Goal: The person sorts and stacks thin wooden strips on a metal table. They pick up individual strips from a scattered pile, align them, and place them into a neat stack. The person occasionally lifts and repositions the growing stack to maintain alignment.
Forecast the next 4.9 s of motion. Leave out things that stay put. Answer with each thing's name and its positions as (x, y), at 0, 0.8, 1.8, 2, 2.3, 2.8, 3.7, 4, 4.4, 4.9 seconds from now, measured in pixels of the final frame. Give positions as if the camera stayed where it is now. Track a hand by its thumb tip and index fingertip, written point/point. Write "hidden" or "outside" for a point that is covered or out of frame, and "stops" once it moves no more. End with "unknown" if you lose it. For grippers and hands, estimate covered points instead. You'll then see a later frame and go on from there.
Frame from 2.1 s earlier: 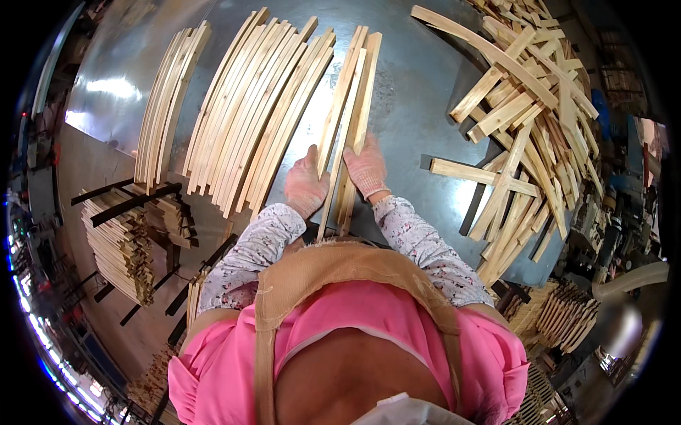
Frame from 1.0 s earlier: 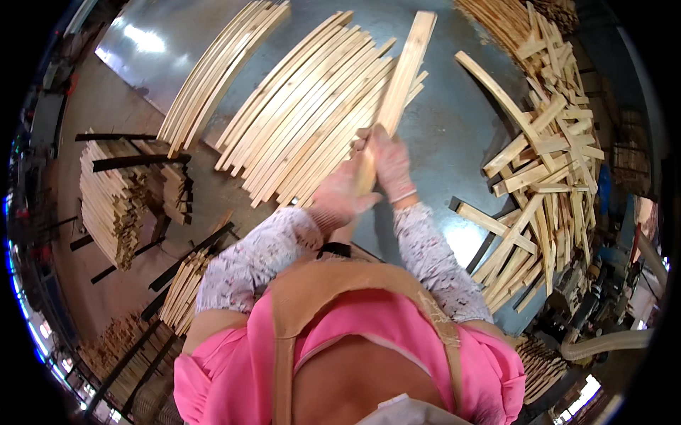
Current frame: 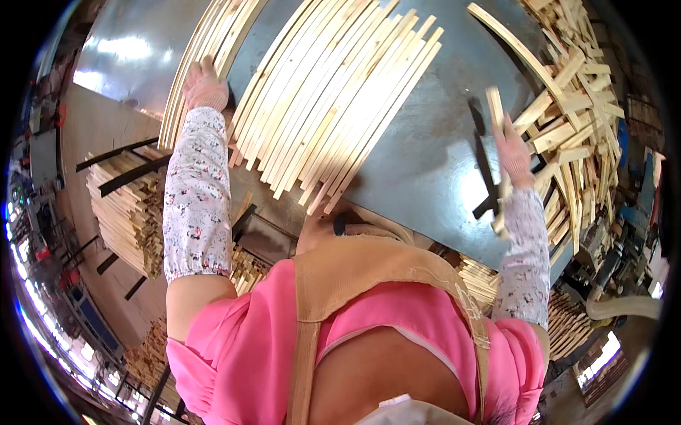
small bundle of wooden strips: (229, 48) (263, 42) hidden hidden hidden hidden hidden hidden hidden hidden
long curved wooden strip: (530, 58) (528, 60) (480, 104) (475, 100) (480, 107) (482, 109) (419, 102) (435, 107) (396, 115) (392, 124)
long pale wooden strip: hidden (600, 99) (600, 99) (601, 101) (590, 112) (531, 122) (461, 111) (468, 128) hidden hidden
pair of wooden strips: hidden hidden hidden hidden hidden (556, 124) (555, 134) (468, 132) (416, 118) (416, 132)
flat wooden strip: hidden hidden hidden hidden hidden hidden (584, 150) (584, 150) (584, 150) (494, 161)
left hand: (217, 80)/(205, 62) (376, 156)/(375, 129) (488, 141)/(485, 132) (486, 150)/(482, 144) (492, 134)/(494, 150) (492, 127)/(501, 146) (433, 175)/(403, 148) (415, 192)/(405, 152) (380, 208)/(376, 176) (256, 75)/(235, 63)
right hand: (490, 125)/(500, 113) (523, 75)/(530, 65) (526, 119)/(527, 108) (578, 103)/(586, 93) (584, 117)/(582, 113) (568, 127)/(580, 126) (553, 153)/(549, 151) (449, 184)/(463, 173) (404, 193)/(404, 174) (504, 187)/(513, 166)

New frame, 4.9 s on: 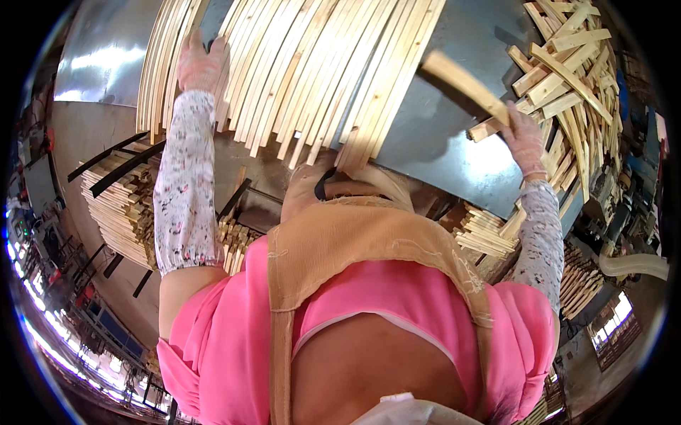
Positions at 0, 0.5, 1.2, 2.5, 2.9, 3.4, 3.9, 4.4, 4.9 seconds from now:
wide row of wooden strips: (314, 64) (347, 87) (349, 62) (339, 40) (347, 59) (351, 38) hidden (304, 44) (312, 34)
narrow row of wooden strips: (162, 58) (162, 58) (162, 58) (175, 28) (172, 33) stops
flat wooden strip: (490, 103) (445, 94) hidden hidden hidden hidden hidden hidden hidden
left hand: (220, 39)/(200, 33) (263, 74)/(245, 72) (265, 68)/(242, 68) (197, 85)/(184, 86) (241, 60)/(220, 42) (274, 15)/(264, 9) unknown
right hand: (503, 125)/(509, 102) (450, 48)/(447, 55) outside outside (442, 28)/(455, 21) (425, 12)/outside unknown

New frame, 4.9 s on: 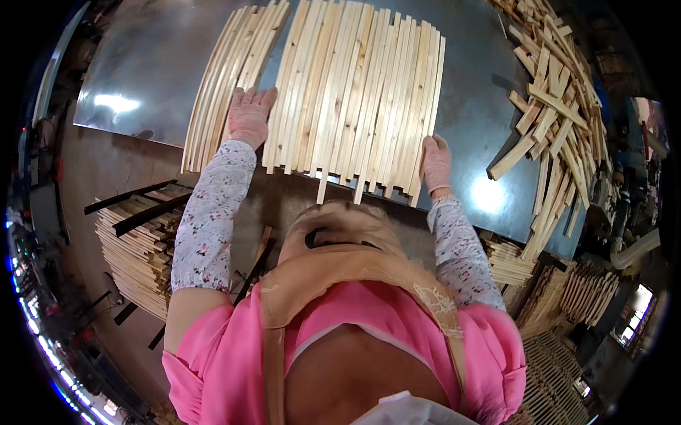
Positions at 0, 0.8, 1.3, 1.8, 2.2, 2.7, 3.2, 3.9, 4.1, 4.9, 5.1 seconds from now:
wide row of wooden strips: (354, 96) (349, 82) (349, 82) (349, 82) (349, 82) (349, 82) (358, 88) (366, 94) (364, 97) (179, 80) (171, 84)
narrow row of wooden strips: (226, 80) (226, 80) (227, 84) (243, 84) (247, 100) (104, 212) (131, 225) (140, 219) stops
thin wooden strip: hidden (402, 75) (255, 82) hidden hidden hidden hidden hidden hidden hidden hidden
left hand: (262, 110)/(269, 90) (376, 155)/(369, 130) (254, 131)/(241, 113) (225, 96)/(201, 83) (211, 105)/(209, 89) (98, 233)/(92, 236) (136, 233)/(132, 247) (144, 156)/(133, 144) (257, 122)/(251, 108) (133, 108)/(120, 114) (151, 94)/(137, 96)
right hand: (428, 139)/(428, 133) (427, 11)/(416, 4) (441, 89)/(438, 86) (249, 98)/(266, 103) (261, 104)/(273, 97) (103, 204)/(100, 192) (120, 225)/(126, 214) (452, 111)/(473, 127) (431, 111)/(439, 127) (211, 114)/(221, 100) (364, 84)/(376, 72)

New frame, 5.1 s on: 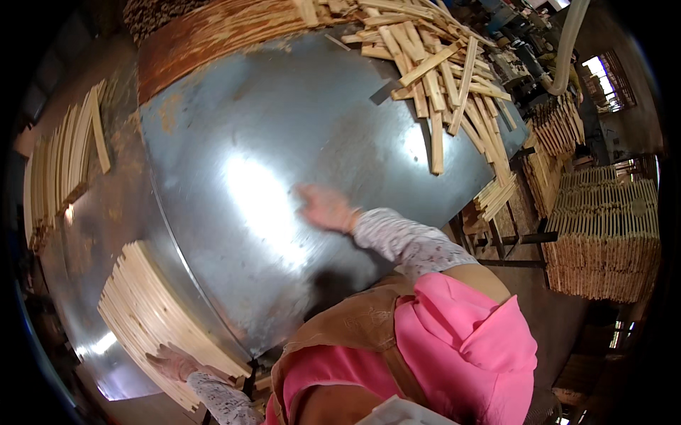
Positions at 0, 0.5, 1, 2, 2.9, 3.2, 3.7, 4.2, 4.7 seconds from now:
flat pale wooden strip: (436, 138) (403, 150) (312, 191) (288, 240) (288, 240) (288, 240) (288, 240) (265, 218) (111, 118)
slightly bowed wooden strip: (429, 65) (429, 65) (423, 65) (337, 193) (411, 390) hidden hidden hidden hidden
flat yellowish wooden strip: hidden hidden hidden hidden hidden (342, 177) (321, 206) (344, 197) (312, 187)
small bunch of wooden strips: hidden hidden hidden (397, 96) (367, 131) (380, 148) stops
left hand: (159, 346)/(148, 354) (376, 174)/(365, 173) (320, 226)/(302, 236) (375, 214)/(364, 214) (403, 393)/(404, 385) (396, 383)/(399, 380) (340, 283)/(312, 291) (317, 270)/(297, 275) (170, 126)/(139, 126)
right hand: (302, 210)/(298, 189) (387, 192)/(383, 184) (419, 66)/(414, 62) (384, 83)/(406, 67) (382, 183)/(374, 160) (370, 189)/(361, 173) (320, 201)/(317, 207) (366, 214)/(359, 215) (372, 215)/(364, 213)

